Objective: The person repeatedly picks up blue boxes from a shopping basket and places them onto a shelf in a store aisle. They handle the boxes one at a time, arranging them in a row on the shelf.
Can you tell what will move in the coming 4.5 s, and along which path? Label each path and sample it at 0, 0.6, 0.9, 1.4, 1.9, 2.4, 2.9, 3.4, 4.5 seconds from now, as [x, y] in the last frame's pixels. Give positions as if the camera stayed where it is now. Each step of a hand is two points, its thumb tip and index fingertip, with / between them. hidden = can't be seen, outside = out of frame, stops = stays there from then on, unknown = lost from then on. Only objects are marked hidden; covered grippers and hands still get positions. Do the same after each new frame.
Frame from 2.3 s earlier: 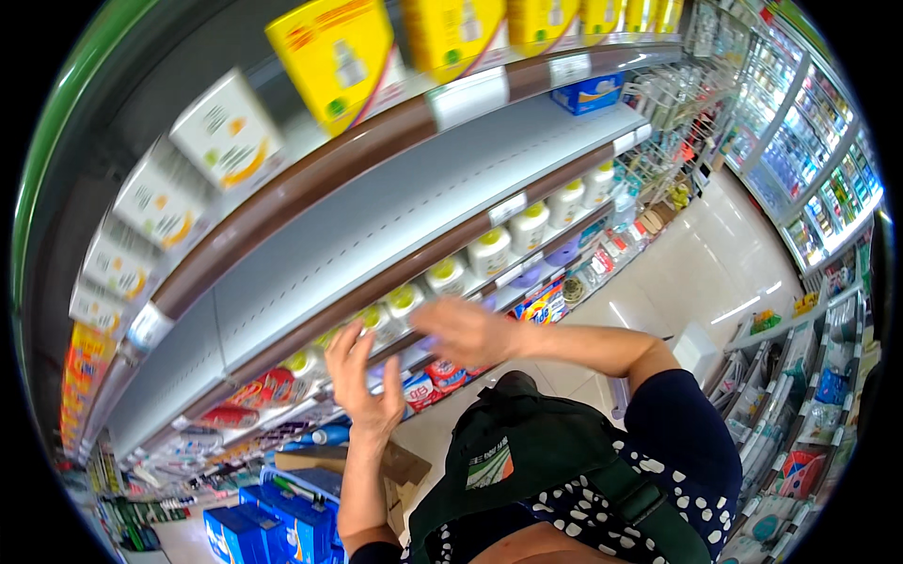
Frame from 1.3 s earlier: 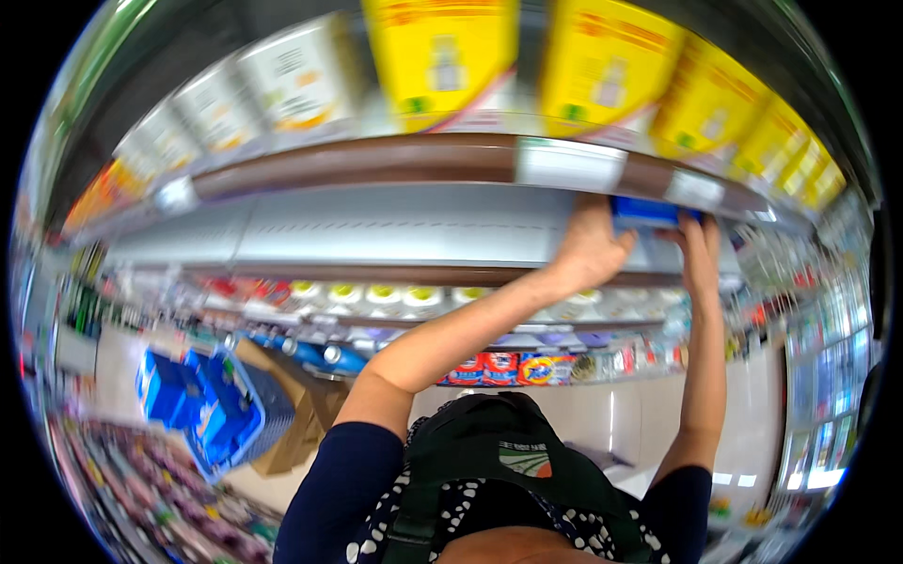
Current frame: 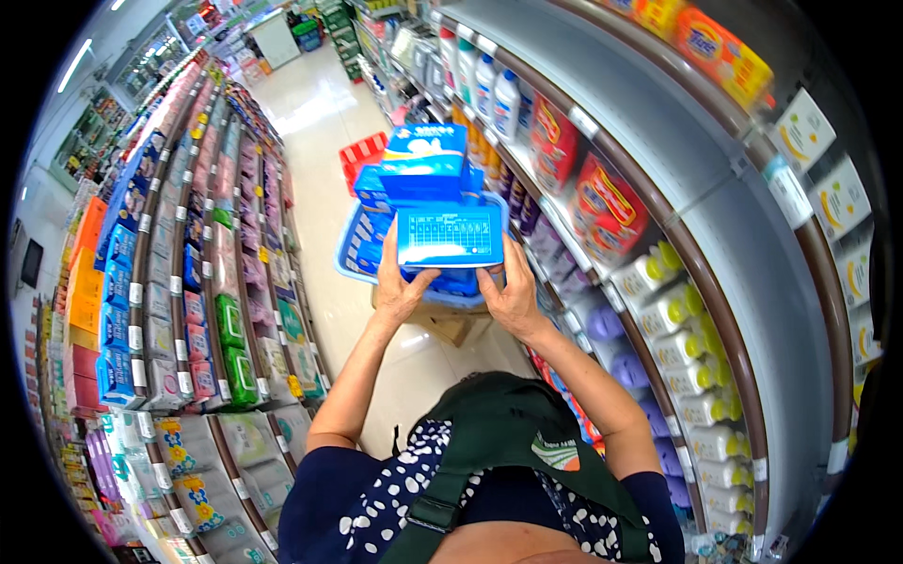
blue mosquito repellent box: [449, 237] [441, 231] [441, 234] [497, 279] [760, 458] [797, 516] [787, 516] [802, 510] [802, 510]
blue mosquito repellent box: [425, 159] [425, 159] [425, 159] [425, 159] [425, 159] [425, 159] [425, 159] [425, 159] [481, 176]
left hand: [441, 273]/[403, 223] [437, 271]/[388, 229] [441, 270]/[403, 234] [484, 301]/[468, 275] [713, 456]/[754, 415] [794, 506]/[806, 483] [795, 508]/[804, 488] [753, 499]/[788, 475] [433, 200]/[419, 164]
right hand: [483, 275]/[505, 228] [472, 275]/[505, 232] [462, 278]/[489, 233] [514, 326]/[571, 283] [734, 480]/[770, 484] unknown

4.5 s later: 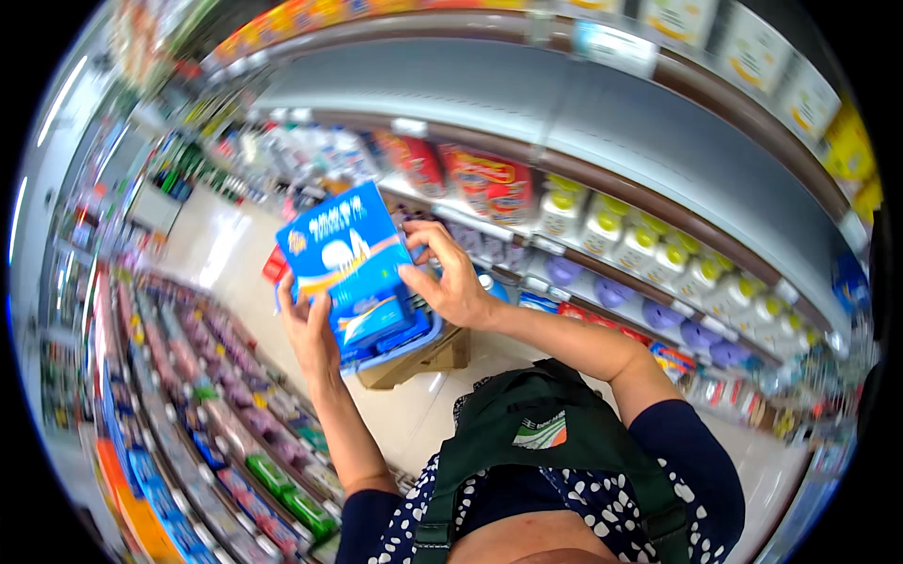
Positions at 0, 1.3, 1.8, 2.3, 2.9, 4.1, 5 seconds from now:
blue mosquito repellent box: [344, 247] [849, 298] [847, 297] [850, 302] [852, 313] stops
blue mosquito repellent box: hidden hidden hidden hidden hidden [336, 269] [853, 307]
left hand: [323, 293]/[297, 269] [843, 303]/[851, 259] [854, 311]/[847, 253] [852, 322]/[844, 254] [823, 354]/[842, 300] [314, 290]/[301, 276] [797, 290]/[829, 250]
right hand: [403, 275]/[408, 247] [854, 320]/[865, 308] unknown

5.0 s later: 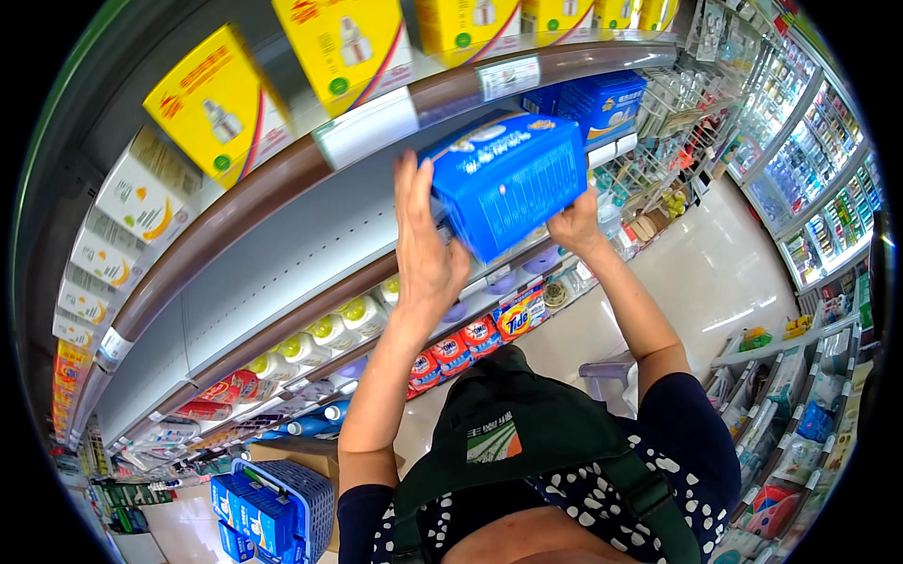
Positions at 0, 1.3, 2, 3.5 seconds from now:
blue mosquito repellent box: [508, 180] [449, 206] [449, 206] hidden
blue mosquito repellent box: [268, 519] [268, 519] [255, 516] [538, 146]
left hand: [459, 225]/[424, 162] [267, 491]/[244, 505] [266, 534]/[263, 533] [520, 186]/[476, 141]
right hand: [534, 194]/[539, 174] [321, 458]/[293, 443] [272, 511]/[262, 492] [587, 152]/[589, 125]

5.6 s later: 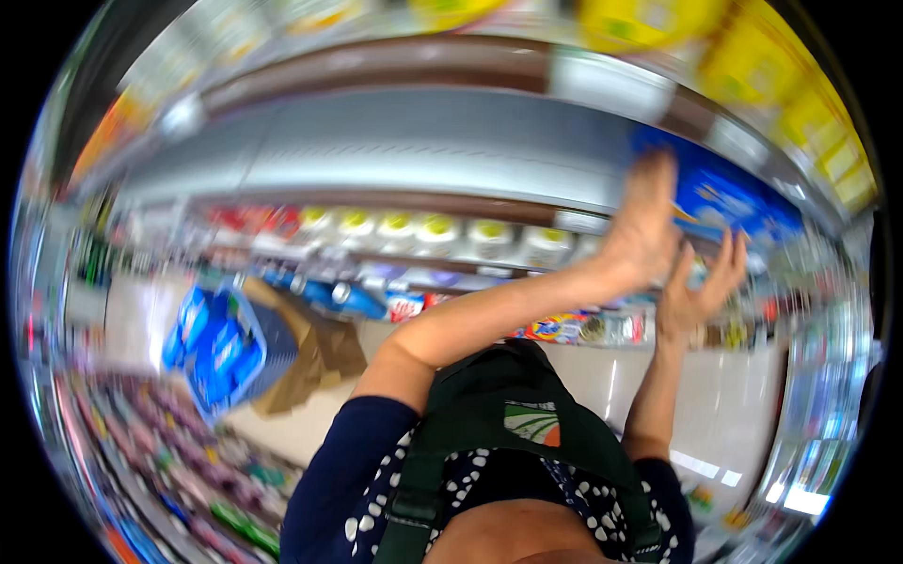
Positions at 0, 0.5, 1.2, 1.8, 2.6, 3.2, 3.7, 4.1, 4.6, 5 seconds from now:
blue mosquito repellent box: [198, 319] [198, 319] [195, 322] [419, 241] [600, 153] [609, 151] stops
blue mosquito repellent box: [176, 357] [176, 357] [176, 357] [176, 357] [176, 357] [176, 357] [197, 350] [163, 352] [254, 286] [556, 245]
left hand: [668, 228]/[659, 155] [247, 309]/[217, 309] [205, 348]/[206, 350] [374, 281]/[331, 215] [554, 179]/[531, 128] [243, 312]/[210, 307] [197, 374]/[188, 363] [169, 374]/[158, 361] [260, 342]/[221, 277] [494, 298]/[474, 185]
right hand: [686, 242]/[723, 224] [326, 318]/[311, 288] [218, 329]/[221, 311] [463, 273]/[483, 245] [620, 206]/[664, 183] [309, 309]/[296, 286] [214, 358]/[205, 329] [180, 357]/[171, 334] [279, 316]/[281, 282] [576, 296]/[661, 261]

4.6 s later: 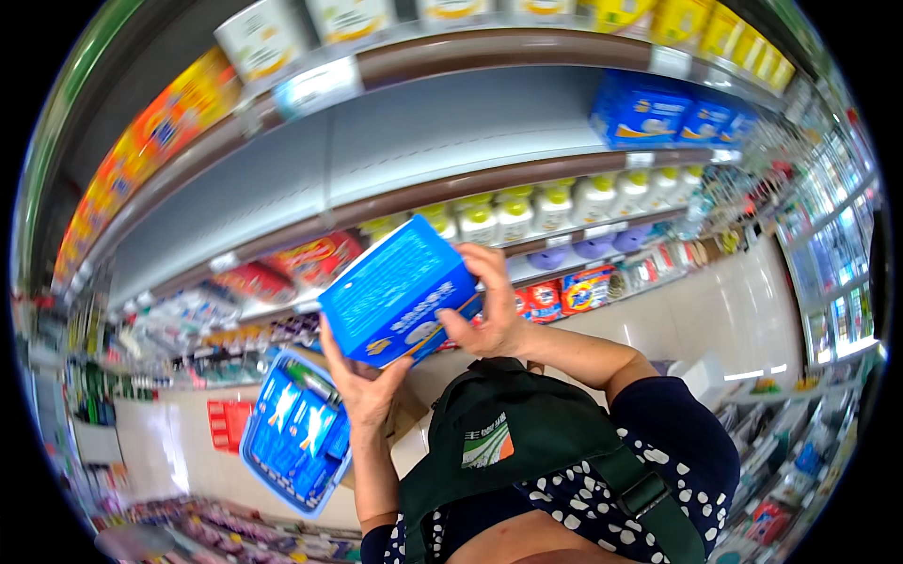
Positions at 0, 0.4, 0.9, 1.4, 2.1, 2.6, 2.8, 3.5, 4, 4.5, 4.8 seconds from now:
blue mosquito repellent box: [399, 293] [657, 171] [671, 131] [672, 129] [659, 117] stops
left hand: [414, 360]/[328, 309] [635, 219]/[595, 144] [659, 167]/[625, 105] [654, 155]/[623, 98] [636, 129]/[616, 86] [631, 133]/[610, 89] [633, 134]/[609, 88] [384, 315]/[343, 303] [313, 440]/[306, 443] [315, 435]/[315, 433] [311, 476]/[298, 468]
right hand: [444, 312]/[468, 258] [676, 202]/[710, 164] [687, 164]/[718, 135] [687, 155]/[717, 126] [673, 128]/[700, 103] [670, 132]/[697, 108] [664, 138]/[691, 115] [438, 295]/[419, 272] [338, 399]/[337, 381] [339, 402]/[337, 389] [339, 404]/[337, 390]

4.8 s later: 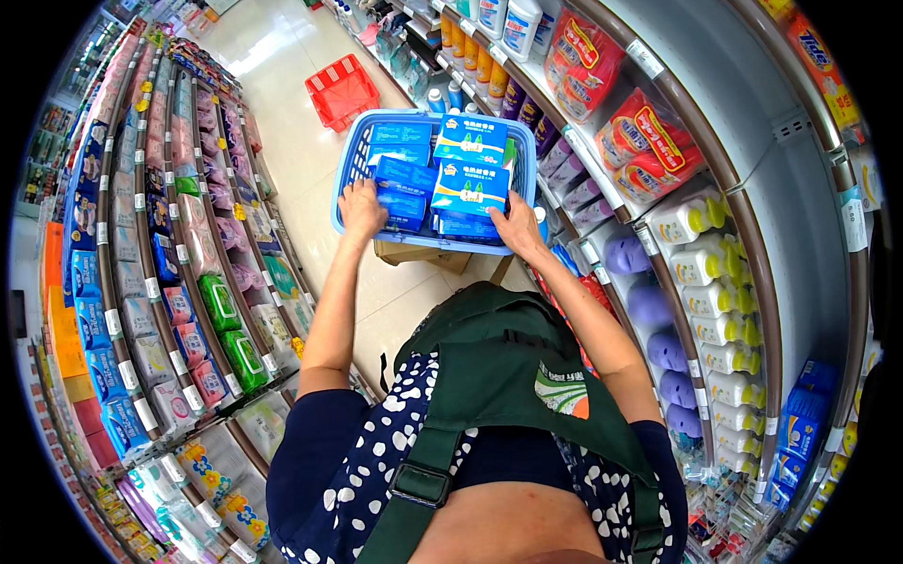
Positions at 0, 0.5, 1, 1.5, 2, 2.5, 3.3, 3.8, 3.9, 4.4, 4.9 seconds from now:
blue refill box with green bottles: [470, 190] [469, 189] [513, 195] [788, 358] [811, 333] [828, 343] [828, 343] [828, 343] [828, 343] [828, 343] [829, 353]
blue refill box with green bottles: [471, 141] [471, 141] [471, 141] [471, 141] [471, 141] [471, 141] [482, 147] [735, 273] [784, 319] [813, 367] [813, 369]
left hand: [375, 205]/[376, 186] [386, 214]/[383, 186] [476, 209]/[457, 191] [752, 327]/[784, 292] [815, 305]/[820, 283] [777, 311]/[803, 277] [452, 153]/[439, 146] [663, 265]/[686, 208] [724, 293]/[759, 251] [793, 335]/[806, 320] [817, 293]/[824, 279]
right hand: [492, 210]/[501, 200] [490, 209]/[501, 199] [531, 233]/[554, 205] [763, 370]/[790, 379] [808, 350]/[821, 351] [783, 340]/[809, 338] [497, 165]/[499, 158] [694, 308]/[727, 300] [737, 344]/[767, 345] [793, 384]/[804, 389] [796, 381]/[816, 396]

